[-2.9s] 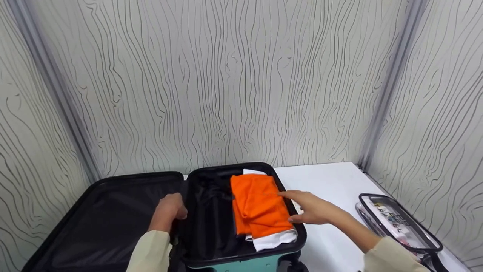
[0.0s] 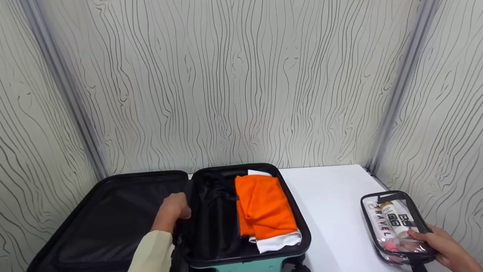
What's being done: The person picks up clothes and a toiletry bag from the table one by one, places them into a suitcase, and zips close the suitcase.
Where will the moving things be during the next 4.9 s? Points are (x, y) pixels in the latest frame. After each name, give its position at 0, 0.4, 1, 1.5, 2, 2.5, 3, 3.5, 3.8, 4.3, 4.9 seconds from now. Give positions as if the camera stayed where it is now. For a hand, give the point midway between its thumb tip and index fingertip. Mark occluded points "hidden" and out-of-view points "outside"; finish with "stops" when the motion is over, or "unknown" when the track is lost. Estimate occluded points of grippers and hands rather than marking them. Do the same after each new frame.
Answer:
clear toiletry bag with black trim: (395, 227) (385, 222) (363, 204) (343, 200) (325, 197) (309, 193) (293, 192) (276, 189) (265, 186) (244, 176) (223, 184)
right hand: (412, 238) (402, 233) (380, 215) (360, 209) (341, 205) (326, 202) (309, 201) (292, 198) (282, 193) (260, 184) (237, 191)

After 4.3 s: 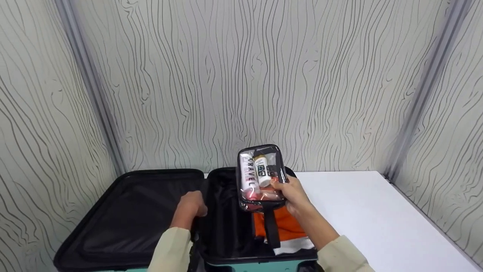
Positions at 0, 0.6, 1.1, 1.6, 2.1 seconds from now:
clear toiletry bag with black trim: (261, 178) (239, 184) (230, 194) (229, 201) (231, 202)
right hand: (276, 186) (252, 192) (243, 202) (244, 208) unknown

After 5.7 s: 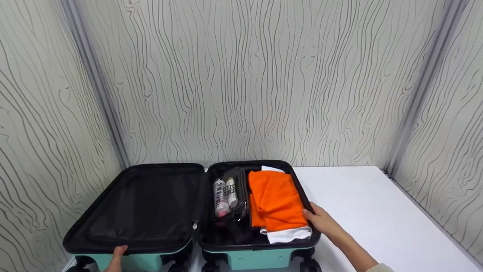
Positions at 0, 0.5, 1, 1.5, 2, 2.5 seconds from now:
mint green wheeled suitcase: hidden hidden (201, 206) (201, 201) (204, 198) (210, 196)

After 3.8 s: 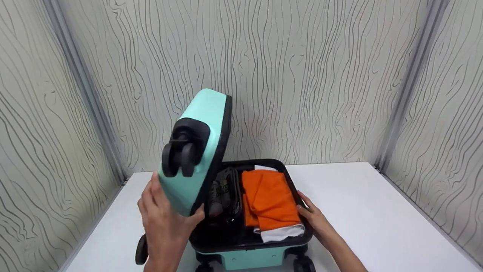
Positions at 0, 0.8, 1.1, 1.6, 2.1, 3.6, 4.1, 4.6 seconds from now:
mint green wheeled suitcase: (226, 190) (235, 190) (240, 192) (244, 194) (247, 196) stops
left hand: (186, 197) (219, 200) (236, 206) (253, 214) (265, 220) (189, 248) (195, 230) (200, 248)
right hand: (302, 205) (305, 208) (305, 217) (304, 229) (303, 241) (305, 241) stops

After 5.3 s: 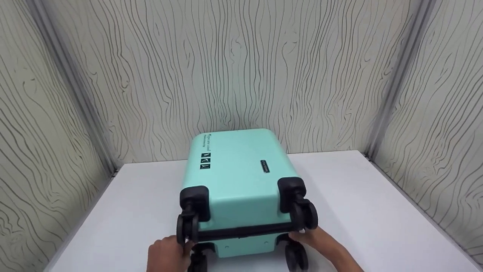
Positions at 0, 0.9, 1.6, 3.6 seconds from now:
left hand: (196, 255) (205, 258) (240, 266) (189, 253)
right hand: (297, 227) (296, 226) (292, 230) (303, 206)

